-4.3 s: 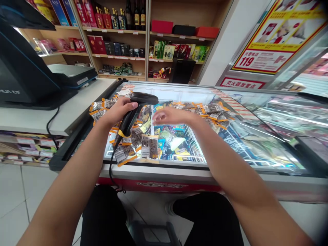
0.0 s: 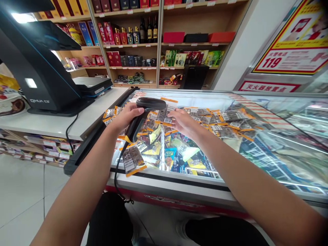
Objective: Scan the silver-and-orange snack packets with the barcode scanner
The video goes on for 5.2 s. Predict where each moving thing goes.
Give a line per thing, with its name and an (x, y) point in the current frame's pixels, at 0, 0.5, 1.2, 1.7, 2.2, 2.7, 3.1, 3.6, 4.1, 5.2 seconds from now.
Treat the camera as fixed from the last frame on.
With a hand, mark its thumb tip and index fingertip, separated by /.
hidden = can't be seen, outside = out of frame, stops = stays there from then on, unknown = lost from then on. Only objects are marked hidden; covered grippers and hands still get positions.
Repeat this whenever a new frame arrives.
black barcode scanner: (143, 112) (151, 120) (141, 108) (142, 109) (150, 119) (148, 116) (147, 114) (145, 113) (142, 111) (150, 121)
silver-and-orange snack packet: (167, 113) (173, 107) (172, 117) (172, 117) hidden hidden hidden hidden hidden hidden
silver-and-orange snack packet: (133, 160) (133, 160) (133, 160) (145, 154) (176, 112) (175, 112) (174, 115) (175, 117) (201, 115) hidden
silver-and-orange snack packet: hidden hidden hidden hidden hidden hidden hidden (150, 124) (150, 124) (176, 106)
left hand: (144, 109)/(143, 114) (156, 121)/(149, 125) (143, 104)/(142, 112) (144, 105)/(142, 113) (155, 119)/(144, 123) unknown
right hand: (165, 114)/(168, 112) (171, 110)/(176, 109) (148, 132)/(148, 134) (142, 164)/(138, 136) (175, 108)/(182, 105) (175, 109)/(183, 105) (174, 112)/(180, 106) (159, 123)/(162, 115) (185, 122)/(188, 116) (177, 107)/(181, 104)

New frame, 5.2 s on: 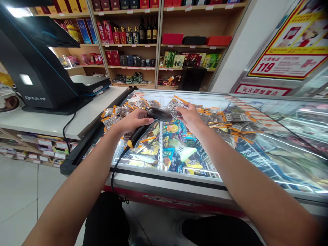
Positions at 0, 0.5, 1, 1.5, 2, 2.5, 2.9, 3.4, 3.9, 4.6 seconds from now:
black barcode scanner: (149, 120) (146, 114) (142, 109) (142, 109) (140, 107) (140, 106) (140, 107) (143, 109) (141, 107) (140, 105)
silver-and-orange snack packet: (176, 107) (180, 114) (180, 119) hidden hidden hidden hidden hidden hidden hidden
silver-and-orange snack packet: hidden hidden (149, 127) (166, 105) (165, 105) (194, 114) (183, 117) hidden hidden hidden
silver-and-orange snack packet: hidden hidden hidden hidden hidden (147, 133) (145, 133) (170, 106) (170, 107) (167, 124)
silver-and-orange snack packet: hidden hidden hidden hidden hidden hidden hidden hidden (138, 144) (143, 137)
left hand: (155, 119)/(147, 124) (150, 113)/(147, 117) (144, 106)/(143, 112) (145, 105)/(144, 112) (142, 102)/(143, 109) (142, 102)/(141, 109) (144, 103)/(143, 111) (147, 106)/(146, 113) (144, 102)/(144, 110) (144, 100)/(142, 110)
right hand: (176, 108)/(180, 105) (181, 112)/(187, 101) (144, 126)/(149, 124) (163, 112)/(169, 111) (164, 112)/(169, 111) (188, 110)/(196, 102) (141, 134)/(148, 127) (165, 107)/(172, 108) (169, 109)/(174, 102) (136, 142)/(143, 129)

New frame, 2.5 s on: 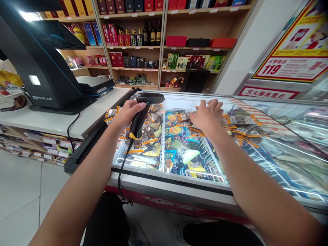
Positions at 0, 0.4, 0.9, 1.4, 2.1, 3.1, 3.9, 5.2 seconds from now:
silver-and-orange snack packet: (197, 116) (186, 118) hidden hidden hidden hidden hidden hidden
silver-and-orange snack packet: (149, 134) (148, 134) (174, 108) (174, 109) (170, 125) hidden hidden hidden
silver-and-orange snack packet: hidden hidden hidden (140, 145) (146, 138) (179, 117) (179, 120) hidden
silver-and-orange snack packet: hidden hidden hidden hidden hidden hidden (149, 128) (170, 117)
right hand: (191, 112)/(199, 104) (143, 135)/(151, 128) (168, 109)/(174, 110) (171, 110)/(177, 103) (138, 143)/(145, 130) (182, 112)/(190, 95) (144, 130)/(150, 130) (169, 113)/(171, 103)

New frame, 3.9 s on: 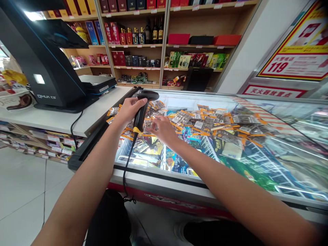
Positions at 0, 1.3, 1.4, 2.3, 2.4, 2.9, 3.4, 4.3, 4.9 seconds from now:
black barcode scanner: (143, 105) (142, 102) (143, 103) (146, 106) (146, 106) (150, 112) (153, 117) (146, 108) (149, 112)
silver-and-orange snack packet: (150, 126) (172, 115) (173, 117) hidden hidden hidden hidden hidden hidden
silver-and-orange snack packet: hidden hidden hidden (160, 112) (158, 114) (178, 106) (176, 106) (190, 115) hidden
silver-and-orange snack packet: hidden hidden hidden hidden hidden hidden hidden (156, 116) (163, 117)
right hand: (145, 128)/(152, 129) (170, 112)/(173, 101) (163, 119)/(165, 111) (164, 112)/(169, 111) (160, 112)/(168, 112) (178, 107)/(180, 104) (180, 104)/(181, 103) (162, 115)/(172, 113) (169, 106)/(169, 106)

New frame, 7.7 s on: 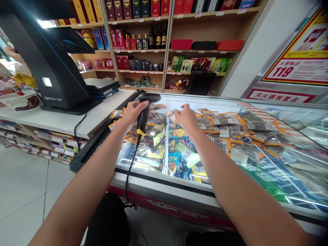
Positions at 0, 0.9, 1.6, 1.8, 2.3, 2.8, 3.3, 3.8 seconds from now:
black barcode scanner: (145, 107) (144, 106) (153, 121) (154, 123) (143, 105) (144, 106) (151, 114) (150, 114)
silver-and-orange snack packet: (173, 116) (184, 120) hidden hidden hidden hidden hidden hidden
silver-and-orange snack packet: (157, 118) (157, 120) (171, 114) (171, 114) (179, 117) (181, 121) hidden hidden
silver-and-orange snack packet: hidden hidden hidden hidden (157, 119) (153, 121) (166, 116) (168, 119)
left hand: (149, 101)/(147, 109) (148, 100)/(146, 109) (160, 119)/(152, 126) (160, 123)/(152, 128) (146, 99)/(144, 109) (147, 99)/(146, 108) (155, 110)/(151, 117) (155, 110)/(151, 117)
right hand: (176, 113)/(181, 108) (155, 121)/(157, 119) (168, 111)/(170, 108) (169, 112)/(171, 108) (172, 112)/(170, 109) (151, 124)/(153, 119) (169, 106)/(168, 106) (170, 109)/(168, 109)

